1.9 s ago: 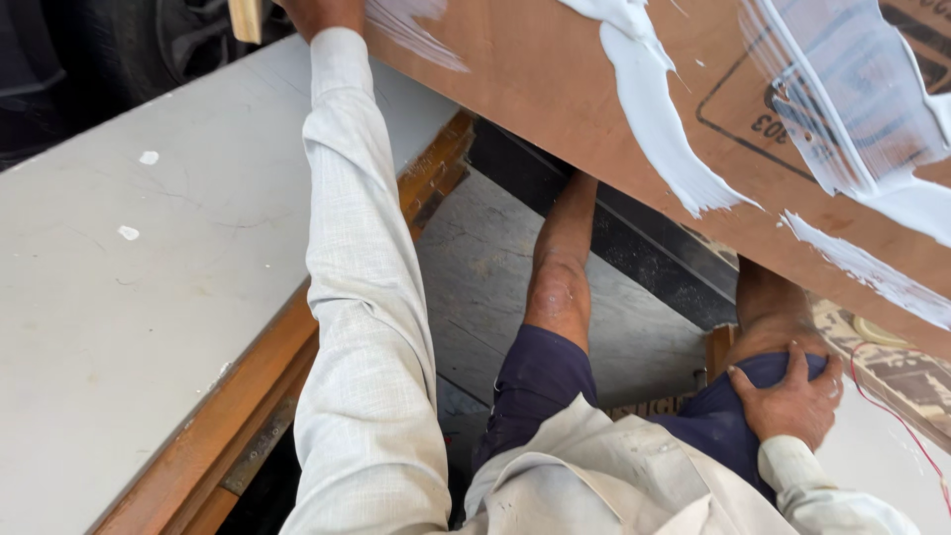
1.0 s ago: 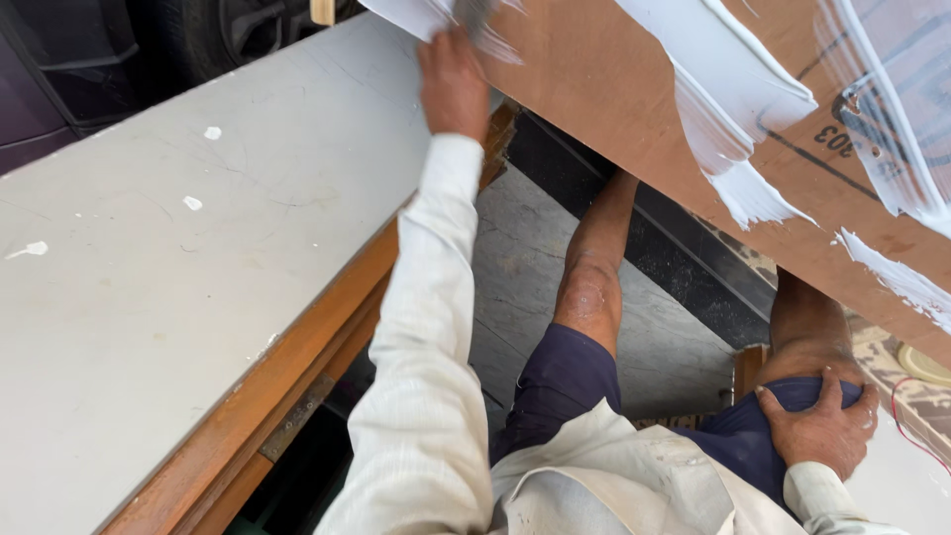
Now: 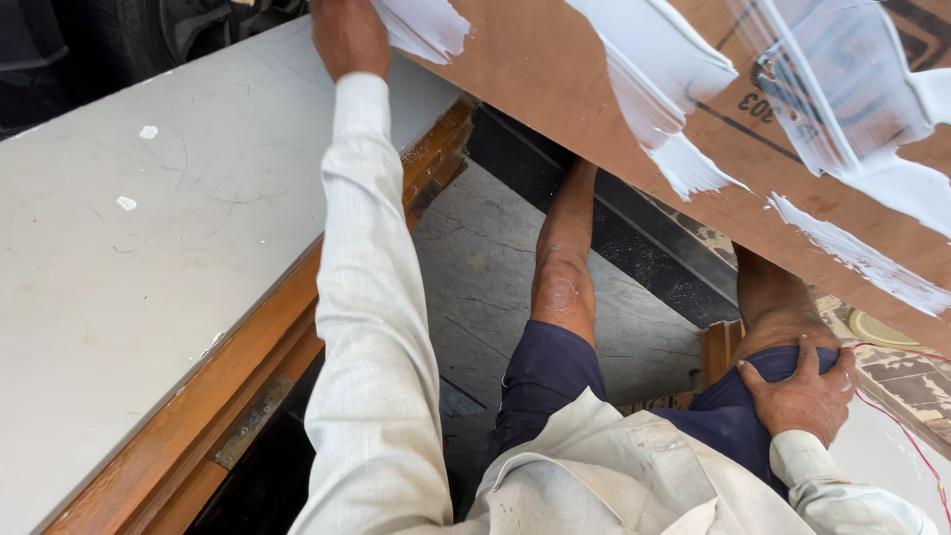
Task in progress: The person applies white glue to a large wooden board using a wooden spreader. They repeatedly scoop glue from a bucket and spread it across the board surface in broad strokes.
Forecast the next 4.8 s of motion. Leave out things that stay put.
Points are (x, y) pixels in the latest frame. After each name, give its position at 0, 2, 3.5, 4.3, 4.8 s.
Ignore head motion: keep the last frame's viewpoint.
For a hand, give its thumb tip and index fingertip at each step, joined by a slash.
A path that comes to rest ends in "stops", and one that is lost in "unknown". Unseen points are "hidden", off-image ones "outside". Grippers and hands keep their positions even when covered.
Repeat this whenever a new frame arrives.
small orange glue spreader: hidden hidden (609, 147) (746, 178) (839, 200)
right hand: (743, 369)/(807, 338) (773, 376)/(833, 340) (774, 396)/(819, 358) outside outside

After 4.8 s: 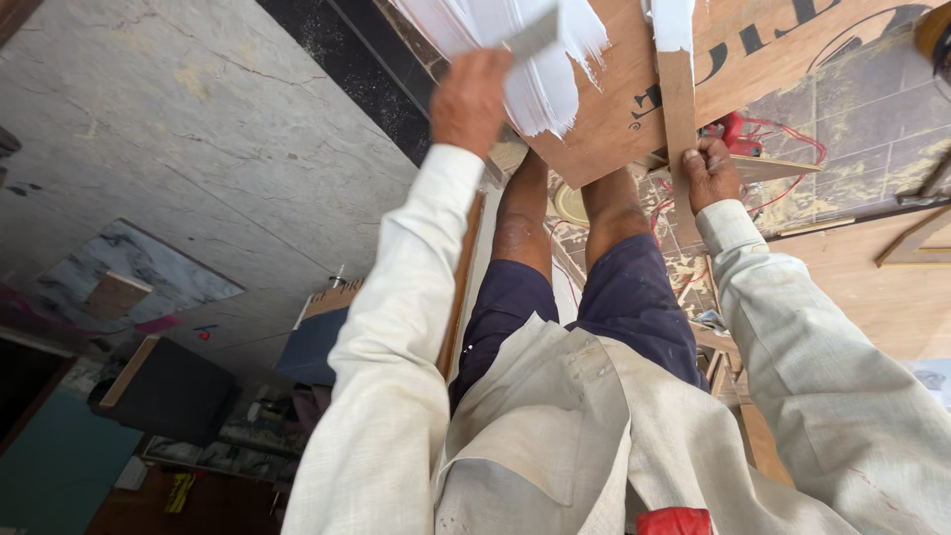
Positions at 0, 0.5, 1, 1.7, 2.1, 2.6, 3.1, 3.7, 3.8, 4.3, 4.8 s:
small orange glue spreader: (530, 34) (612, 176) (611, 158) (626, 180) (611, 155) (644, 82) outside (570, 104) (542, 109) (905, 1) outside
long glue-tipped wooden strip: (676, 92) (734, 120) (746, 133) (740, 129) (744, 84) (730, 49) (782, 79) (840, 88) (853, 83) (839, 132) (845, 124)
left hand: (489, 72)/(497, 54) (577, 187)/(586, 174) (592, 179)/(597, 162) (619, 196)/(627, 174) (585, 177)/(591, 159) (630, 128)/(622, 116) outside (569, 114)/(564, 127) (552, 120)/(547, 131) (852, 10)/outside outside
right hand: (691, 153)/(691, 148) (742, 182)/(737, 182) (755, 180)/(749, 180) (762, 190)/(757, 190) (769, 177)/(764, 177) (776, 153)/(784, 147) (823, 185)/(839, 175) (801, 199)/(819, 178) (820, 197)/(815, 181) (831, 198)/(802, 201) (831, 206)/(807, 207)

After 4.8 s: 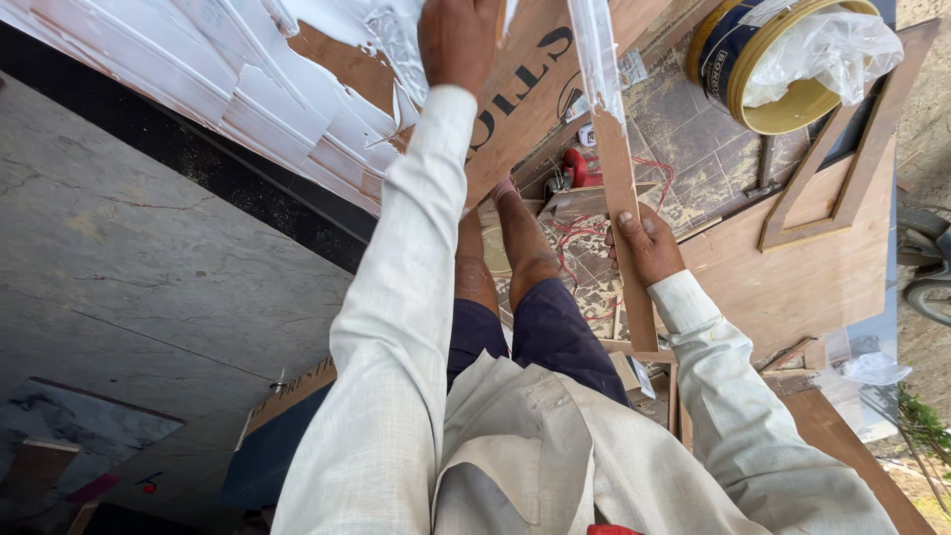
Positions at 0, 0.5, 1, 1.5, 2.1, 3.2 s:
small orange glue spreader: (505, 16) (404, 137) (438, 131) (441, 105) (392, 90) outside
long glue-tipped wooden strip: (612, 149) (608, 148) (626, 125) (707, 78) outside outside
left hand: outside/(486, 1) (410, 158)/(399, 160) (439, 163)/(431, 154) (455, 125)/(453, 124) (404, 106)/(396, 102) outside
right hand: (625, 214)/(615, 219) (622, 221)/(618, 216) (634, 193)/(628, 186) (708, 130)/(697, 127) (694, 65)/(689, 72) outside

